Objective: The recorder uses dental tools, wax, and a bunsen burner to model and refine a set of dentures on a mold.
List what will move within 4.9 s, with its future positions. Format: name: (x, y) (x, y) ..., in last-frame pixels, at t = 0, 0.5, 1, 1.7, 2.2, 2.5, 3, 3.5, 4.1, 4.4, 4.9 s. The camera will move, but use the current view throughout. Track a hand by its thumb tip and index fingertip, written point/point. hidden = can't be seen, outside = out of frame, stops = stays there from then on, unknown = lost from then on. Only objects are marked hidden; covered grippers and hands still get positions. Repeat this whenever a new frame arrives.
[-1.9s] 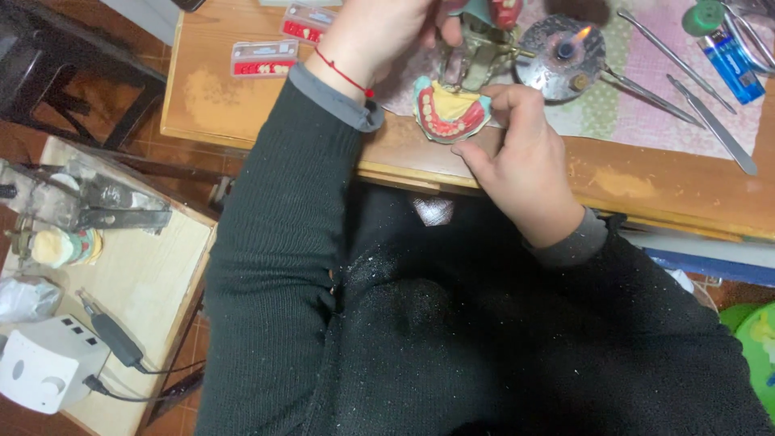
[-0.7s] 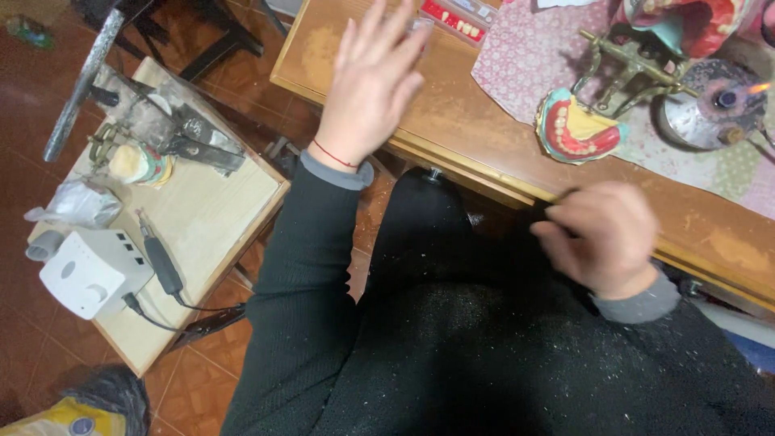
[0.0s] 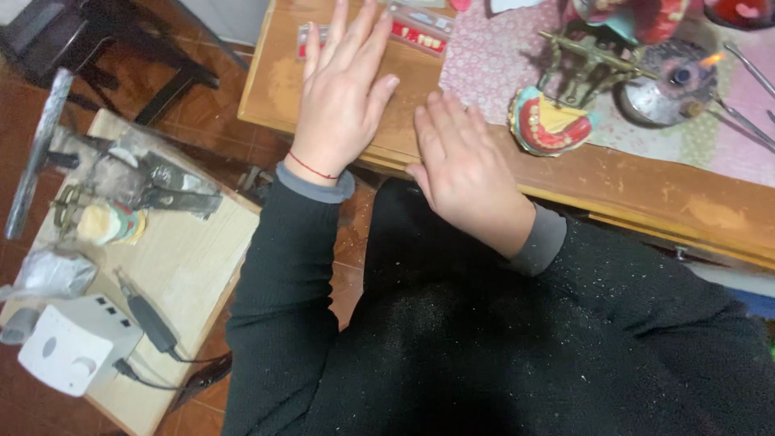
clear case of denture teeth on red wax: (417, 29) (409, 32) (415, 60) (406, 93) (415, 90) (415, 75) (415, 49) (364, 69) hidden hidden hidden
gray corded rotary handpiece: (149, 319) (149, 319) (149, 319) (149, 319) (149, 319) (149, 319) (149, 319) (149, 319) (149, 319) (153, 311) (246, 289)
left hand: (391, 77)/(384, 16) (416, 44)/(423, 12) (428, 80)/(426, 68) (395, 105)/(397, 90) (408, 95)/(401, 95) (406, 99)/(403, 96) (413, 60)/(406, 55) (388, 214)/(378, 204) (263, 335)/(264, 334) (194, 314)/(195, 313) (266, 325)/(263, 320)
right hand: (414, 169)/(427, 106) (506, 213)/(490, 192) outside (433, 195)/(453, 153) (412, 182)/(432, 139) (412, 186)/(429, 140) (413, 177)/(429, 139) (409, 199)/(397, 203) (330, 329)/(325, 328) (399, 215)/(400, 205) (250, 289)/(246, 291)

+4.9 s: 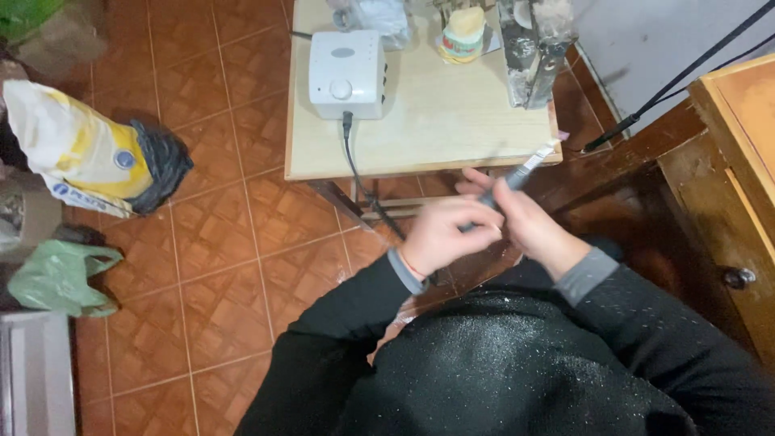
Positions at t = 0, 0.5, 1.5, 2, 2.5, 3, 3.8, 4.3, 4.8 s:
small artificial tooth: hidden hidden hidden (487, 211) (505, 229) stops
gray corded rotary handpiece: (509, 184) (517, 131) (510, 191) (515, 223) (520, 235) stops
left hand: (487, 222)/(488, 216) (373, 111)/(373, 112) (421, 125)/(419, 120) (483, 216)/(483, 204) (505, 235)/(502, 222) (508, 236)/(505, 224) stops
right hand: (490, 184)/(467, 178) (498, 119)/(502, 108) (496, 177)/(490, 163) (482, 227)/(495, 224) (493, 241)/(507, 239) (498, 240)/(510, 238) (496, 239)/(520, 239) (496, 241)/(524, 236) (495, 242)/(527, 235)

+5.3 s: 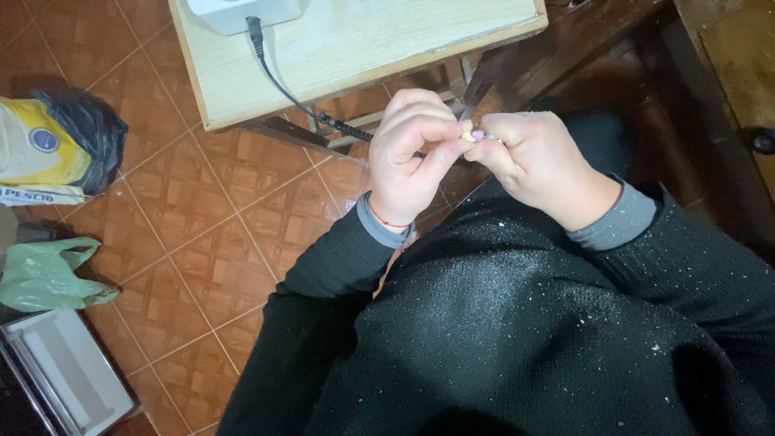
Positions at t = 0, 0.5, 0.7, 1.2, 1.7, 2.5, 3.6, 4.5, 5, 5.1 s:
right hand: (464, 146)/(482, 151) (468, 143)/(483, 150) (466, 146)/(495, 148) (463, 151)/(496, 147) (465, 147)/(499, 147) (468, 153)/(510, 142) (465, 148)/(508, 143) (469, 146)/(500, 144) (469, 139)/(492, 138) (470, 138)/(488, 143)

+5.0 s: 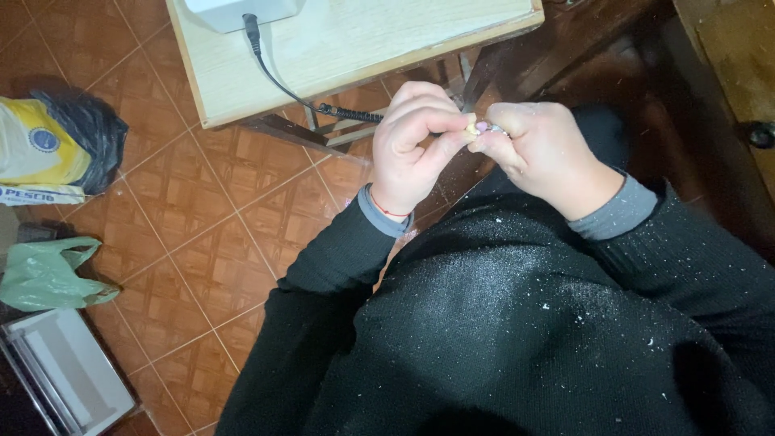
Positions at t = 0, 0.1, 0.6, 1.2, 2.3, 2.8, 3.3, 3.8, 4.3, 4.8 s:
small artificial tooth: (471, 126) (471, 127) (471, 127) (471, 131) (470, 135) (469, 135) (473, 135) (475, 134) (479, 111) hidden
gray corded rotary handpiece: (499, 130) (497, 131) (496, 131) (496, 132) (499, 133) (496, 135) (499, 133) (502, 137) (523, 125) (546, 120)
left hand: (471, 133)/(466, 122) (473, 132)/(467, 121) (470, 131)/(462, 120) (470, 130)/(462, 124) (471, 139)/(470, 128) (469, 138)/(468, 130) (474, 137)/(472, 127) (475, 137)/(472, 127) (478, 133)/(478, 109) outside
right hand: (466, 138)/(490, 138) (467, 138)/(486, 143) (472, 134)/(490, 146) (470, 136)/(491, 139) (466, 145)/(506, 139) (466, 146)/(496, 143) (466, 141)/(488, 139) (479, 133)/(490, 143) (483, 121)/(478, 133) (513, 84)/(532, 70)

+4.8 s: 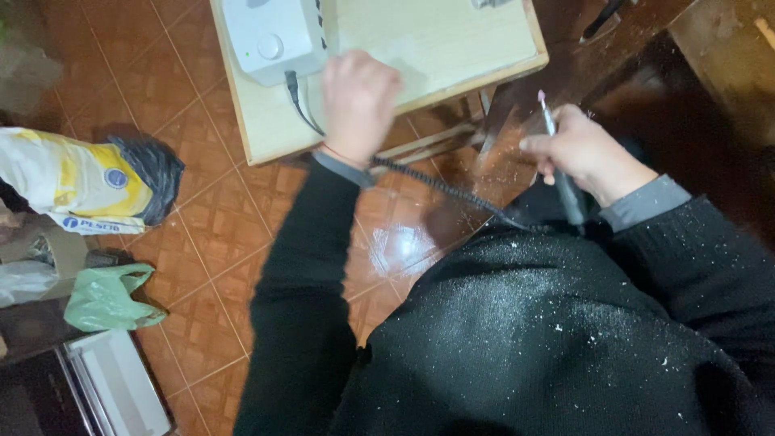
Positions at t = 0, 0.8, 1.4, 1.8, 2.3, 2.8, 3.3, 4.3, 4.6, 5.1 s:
gray corded rotary handpiece: (561, 167) (520, 132) (347, 66) (362, 47) stops
left hand: (397, 77)/(395, 80) (495, 191)/(497, 189) (361, 94)/(360, 96) (447, 52)/(436, 49) outside outside outside outside outside outside
right hand: (526, 138)/(542, 125) (496, 84)/(513, 81) (617, 186)/(608, 179) (694, 310)/(699, 294) outside outside outside outside outside outside

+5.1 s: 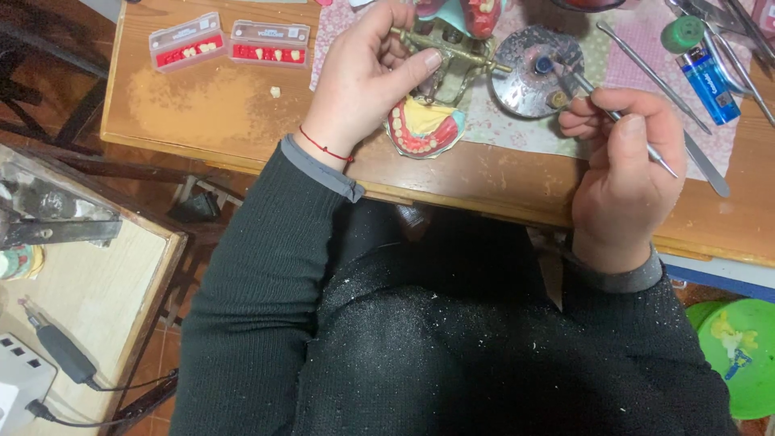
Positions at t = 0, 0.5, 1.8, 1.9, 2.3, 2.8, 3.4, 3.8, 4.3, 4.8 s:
metal wax spatula: (615, 116) (614, 117) (612, 118) (612, 118) (613, 119) (465, 172) (456, 183) (456, 184) (459, 180) (464, 179)
left hand: (433, 58)/(424, 26) (432, 61)/(425, 23) (433, 60)/(428, 23) (433, 61)/(428, 24) (434, 61)/(427, 26) (438, 57)/(431, 35) (438, 61)/(429, 49) (442, 63)/(430, 55) (442, 64)/(430, 60) (442, 66)/(430, 53)
right hand: (635, 114)/(607, 104) (635, 114)/(607, 106) (633, 118)/(607, 109) (634, 118)/(608, 109) (632, 118)/(606, 111) (470, 215)/(461, 181) (455, 227)/(441, 187) (456, 230)/(444, 190) (466, 220)/(449, 187) (471, 218)/(454, 184)

